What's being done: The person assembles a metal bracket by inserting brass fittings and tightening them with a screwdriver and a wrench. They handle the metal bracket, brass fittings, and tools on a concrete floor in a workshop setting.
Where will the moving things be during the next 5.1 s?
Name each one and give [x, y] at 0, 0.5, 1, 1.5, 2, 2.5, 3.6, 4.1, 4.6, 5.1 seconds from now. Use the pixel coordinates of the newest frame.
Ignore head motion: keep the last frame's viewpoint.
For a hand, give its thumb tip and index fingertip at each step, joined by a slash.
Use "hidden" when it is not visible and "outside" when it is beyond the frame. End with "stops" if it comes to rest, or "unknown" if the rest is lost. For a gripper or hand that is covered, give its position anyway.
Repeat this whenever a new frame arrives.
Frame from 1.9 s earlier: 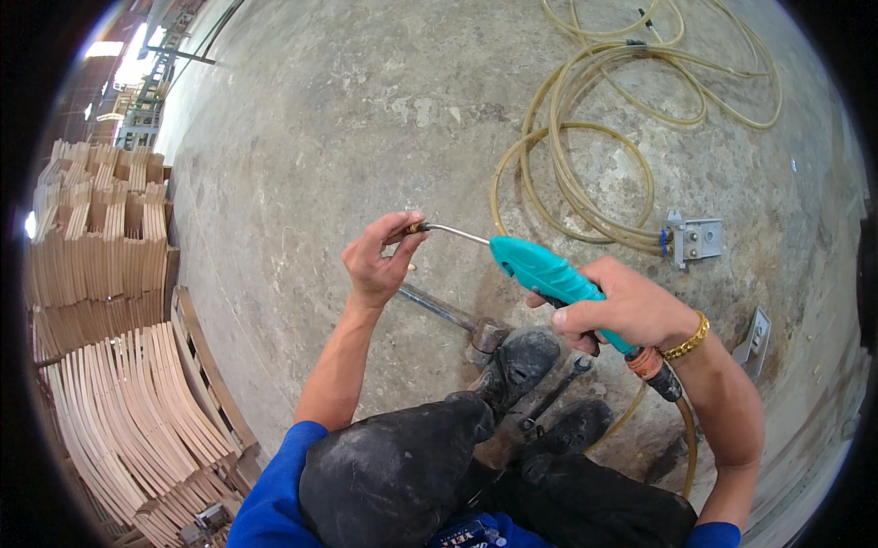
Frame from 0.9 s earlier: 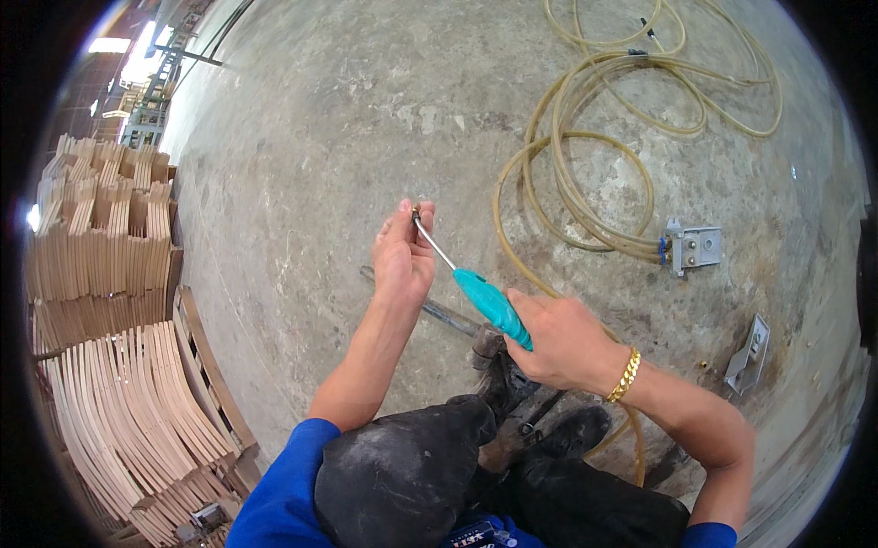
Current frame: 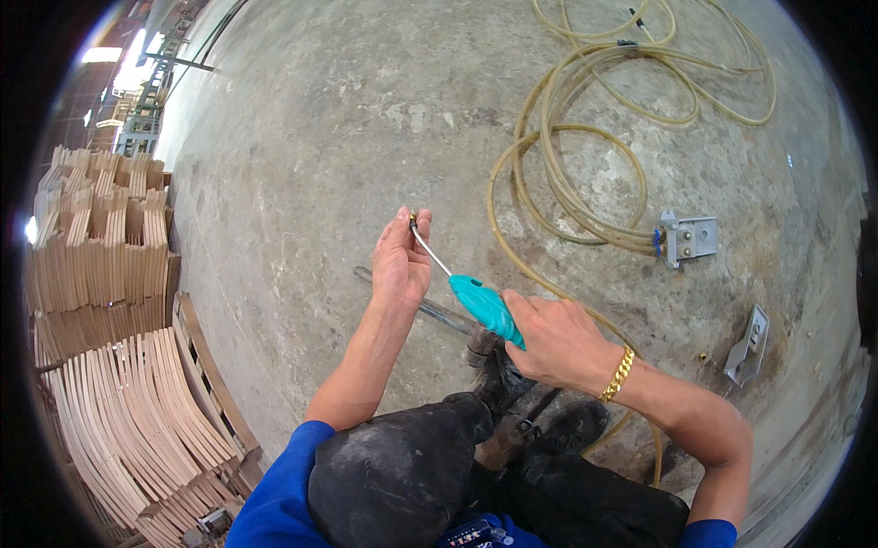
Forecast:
teal air blow gun: [486, 307] [494, 319] [515, 316] [505, 306] [503, 307] [505, 302] [512, 295] [507, 298] [514, 289] [514, 291]
small brass fitting: [413, 218] [424, 225] [434, 215] [431, 224] [431, 224] [435, 227] [433, 226] [434, 219] [438, 214] [428, 219]
left hand: [400, 210]/[406, 215] [415, 217]/[423, 219] [426, 203]/[433, 208] [422, 213]/[428, 215] [422, 215]/[427, 217] [426, 214]/[427, 222] [423, 215]/[426, 219] [420, 211]/[429, 216] [426, 207]/[434, 211] [417, 207]/[417, 213]
right hand: [510, 342]/[514, 301] [511, 360]/[517, 342] [523, 350]/[534, 345] [519, 338]/[534, 339] [518, 339]/[531, 342] [516, 336]/[536, 335] [522, 331]/[543, 338] [516, 331]/[536, 329] [519, 325]/[542, 322] [520, 329]/[545, 332]

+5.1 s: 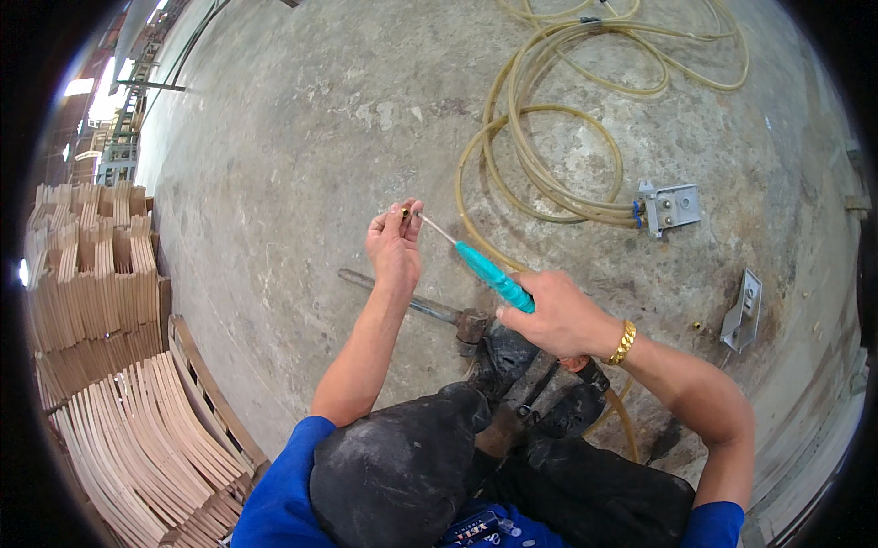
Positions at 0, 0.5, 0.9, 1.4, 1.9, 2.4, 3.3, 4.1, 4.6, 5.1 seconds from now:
teal air blow gun: [494, 275] [493, 274] [546, 312] [525, 335] [521, 349] [535, 407] [527, 408] [545, 274] [507, 258] [511, 264]
small brass fitting: [406, 214] [409, 217] [388, 227] [377, 302] [382, 311] [599, 251] [633, 274] stops
small brass fitting: [697, 326] [697, 326] [697, 326] [697, 326] [697, 326] [697, 326] [694, 315] [422, 169] [400, 184] [414, 200]
left hand: [393, 203]/[394, 209] [396, 209]/[399, 216] [354, 210]/[378, 223] [341, 295]/[356, 308] [347, 300]/[363, 305] [595, 257]/[602, 250] [685, 314]/[695, 310] [406, 160]/[428, 162] [393, 182]/[405, 177] [414, 202]/[414, 191]
right hand: [503, 313]/[530, 314] [502, 312]/[530, 312] [552, 347]/[553, 345] [541, 369]/[545, 362] [534, 378]/[548, 371] [543, 435]/[550, 428] [530, 438]/[533, 428] [552, 312]/[546, 308] [515, 286]/[535, 295] [519, 290]/[545, 303]

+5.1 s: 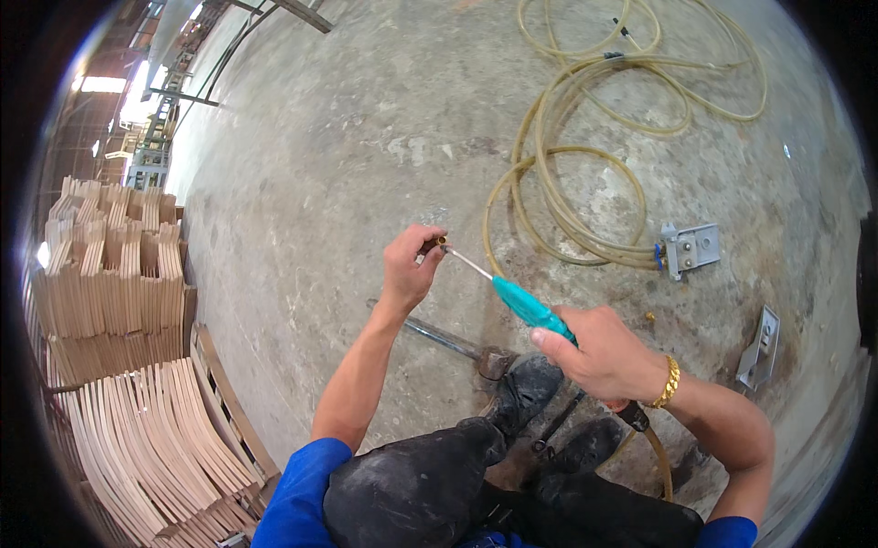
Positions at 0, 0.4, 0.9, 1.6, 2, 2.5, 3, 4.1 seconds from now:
teal air blow gun: [531, 310] [531, 303] [526, 306] [530, 297] [539, 300] [546, 309] [562, 317] [556, 313]
small brass fitting: [440, 241] [442, 248] [444, 251] [444, 236] [449, 231] [456, 235] [463, 241] [467, 250]
left hand: [440, 242]/[441, 231] [445, 252]/[443, 241] [439, 249]/[441, 241] [426, 229]/[441, 231] [429, 225]/[444, 228] [438, 229]/[451, 229] [463, 245]/[464, 231] [469, 254]/[466, 241]
right hand: [537, 336]/[561, 346] [537, 327]/[556, 341] [531, 326]/[559, 350] [536, 321]/[559, 344] [540, 322]/[558, 337] [549, 336]/[567, 350] [567, 342]/[578, 356] [559, 337]/[576, 352]

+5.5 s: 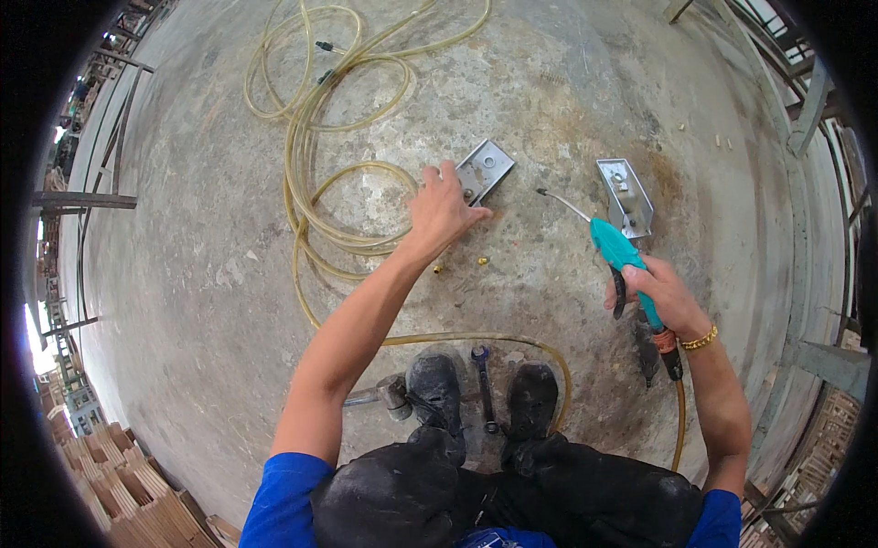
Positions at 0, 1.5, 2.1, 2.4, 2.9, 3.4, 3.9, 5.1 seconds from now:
teal air blow gun: [619, 252] [252, 223] [257, 233] [272, 236] [276, 245] [257, 244] [263, 245] [343, 224]
metal bracket with valve block and hoses: [476, 174] [285, 198] [277, 209] [286, 212] [286, 226] [290, 231] [293, 233] [339, 201]
left hand: [478, 212]/[445, 172] [299, 231]/[266, 216] [295, 241]/[263, 225] [299, 247]/[263, 231] [301, 261]/[263, 242] [304, 266]/[265, 246] [309, 267]/[270, 244] [338, 229]/[305, 198]
right hand: [626, 268]/[614, 287] [317, 208]/[367, 230] [311, 195]/[357, 219] [317, 205]/[359, 226] [326, 208]/[370, 231] [321, 201]/[367, 225] [318, 209]/[363, 232] [397, 257]/[446, 260]

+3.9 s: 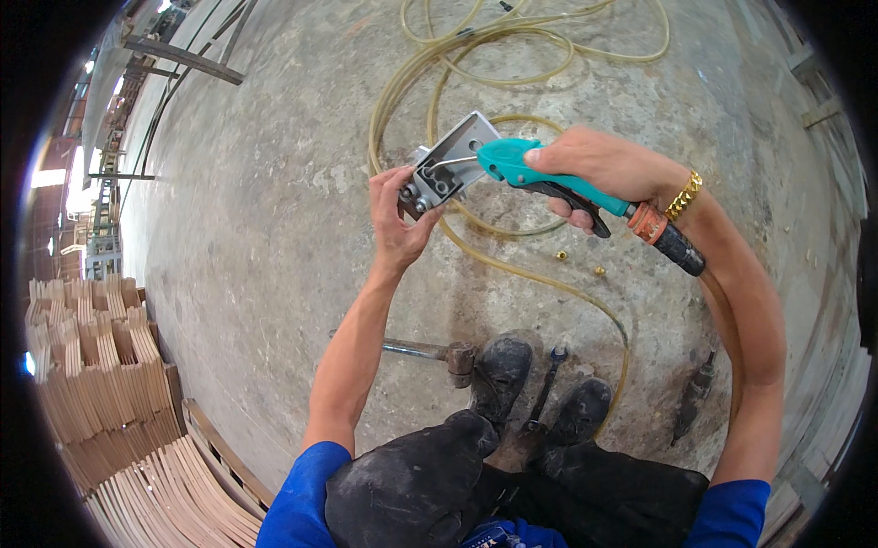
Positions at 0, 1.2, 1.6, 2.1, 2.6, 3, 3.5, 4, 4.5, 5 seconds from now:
teal air blow gun: [527, 166] [599, 190] [677, 251] [672, 434] [655, 420] stops
metal bracket with valve block and hoses: [447, 166] [497, 156] [527, 144] [543, 154] [526, 142] [573, 205] [587, 270] [603, 280] [600, 286] [616, 267]
left hand: [443, 205]/[414, 166] [482, 182]/[462, 138] [517, 164]/[501, 123] [520, 219]/[530, 185] [519, 169]/[494, 124] [535, 247]/[522, 179] [534, 295]/[554, 240] [477, 216]/[454, 191] [552, 282]/[544, 240] [557, 287]/[571, 222]
right hand: [527, 156]/[555, 200] [577, 238]/[607, 260] [659, 284]/[650, 274] [664, 449]/[666, 437] [676, 366]/[679, 352] [660, 292]/[662, 258] [618, 266]/[608, 261] [645, 282]/[634, 278] [639, 286]/[627, 280] [657, 268]/[645, 268]

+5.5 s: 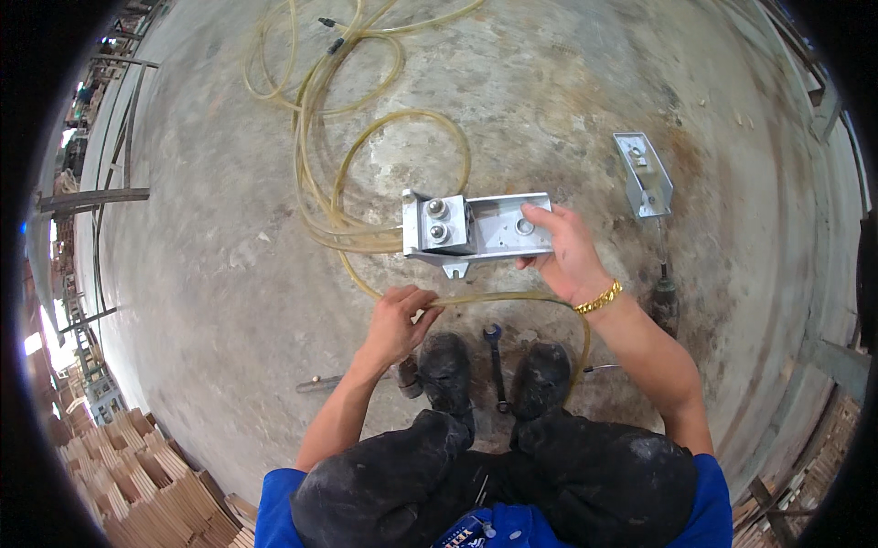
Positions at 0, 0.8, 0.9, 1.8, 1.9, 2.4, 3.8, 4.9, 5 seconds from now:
small brass fitting: hidden [489, 234] [482, 236] [344, 268] [347, 268] [354, 254] [376, 232] [390, 237] [381, 243]
metal bracket with valve block and hoses: [476, 229] [341, 332] [333, 331] [365, 293] [365, 294] [364, 281] [370, 270] stops
left hand: [432, 316]/[429, 295] [272, 351]/[317, 272] [263, 353]/[308, 272] [286, 321]/[347, 247] [288, 321]/[347, 246] [294, 313]/[344, 247] [314, 296]/[361, 240] [324, 300]/[367, 244] [322, 300]/[365, 243]
right hand: [526, 207]/[513, 208] [494, 233]/[490, 230] [492, 237]/[492, 236] [337, 274]/[318, 264] [346, 270]/[320, 265] [357, 254]/[337, 256] [365, 253]/[369, 232] [367, 247]/[380, 227] [361, 247]/[375, 226]

